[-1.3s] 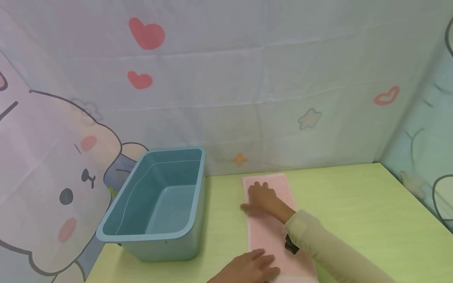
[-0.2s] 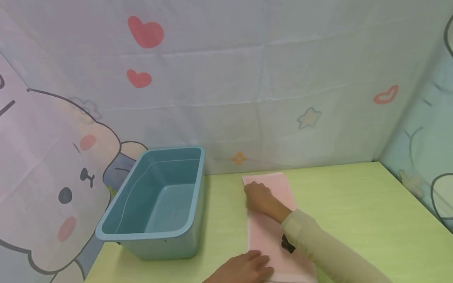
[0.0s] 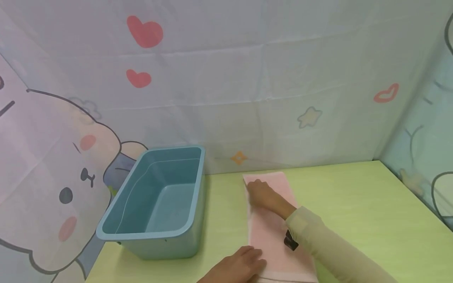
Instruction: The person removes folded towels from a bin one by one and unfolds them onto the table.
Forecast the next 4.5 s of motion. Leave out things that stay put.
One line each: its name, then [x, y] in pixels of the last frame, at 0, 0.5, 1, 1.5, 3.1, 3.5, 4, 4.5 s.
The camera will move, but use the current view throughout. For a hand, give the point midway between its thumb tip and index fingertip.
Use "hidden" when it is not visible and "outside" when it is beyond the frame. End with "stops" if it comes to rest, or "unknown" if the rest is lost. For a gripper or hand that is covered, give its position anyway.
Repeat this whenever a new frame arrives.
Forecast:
pink towel: [275, 226] [278, 227] [277, 228] [278, 227] [299, 225] stops
left hand: [255, 262] [252, 257] [253, 259] [256, 255] [262, 269] [265, 270] stops
right hand: [251, 193] [256, 191] [259, 185] [265, 180] [343, 188] [340, 187] [316, 203] [307, 223]

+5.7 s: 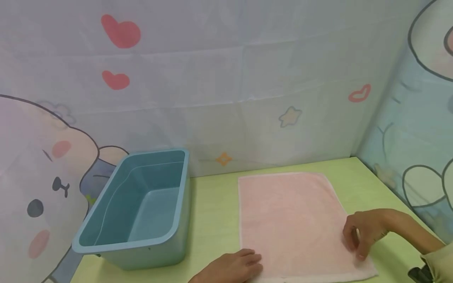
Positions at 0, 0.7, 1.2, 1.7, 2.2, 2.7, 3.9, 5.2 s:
pink towel: [296, 225] [296, 225] [296, 225] [296, 225] [297, 225] [293, 223] [276, 221] [275, 221]
left hand: [255, 271] [250, 267] [251, 258] [259, 236] [266, 233] [263, 234] [239, 230] [253, 189]
right hand: [349, 246] [345, 240] [333, 224] [310, 205] [298, 193] [288, 191] unknown

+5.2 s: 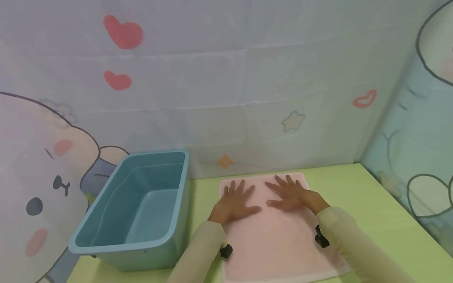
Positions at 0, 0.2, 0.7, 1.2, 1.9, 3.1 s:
left hand: [254, 192] [253, 192] [247, 188] [247, 189] [257, 230] [248, 249]
right hand: [263, 188] [266, 188] [269, 185] [271, 185] [277, 224] [290, 238]

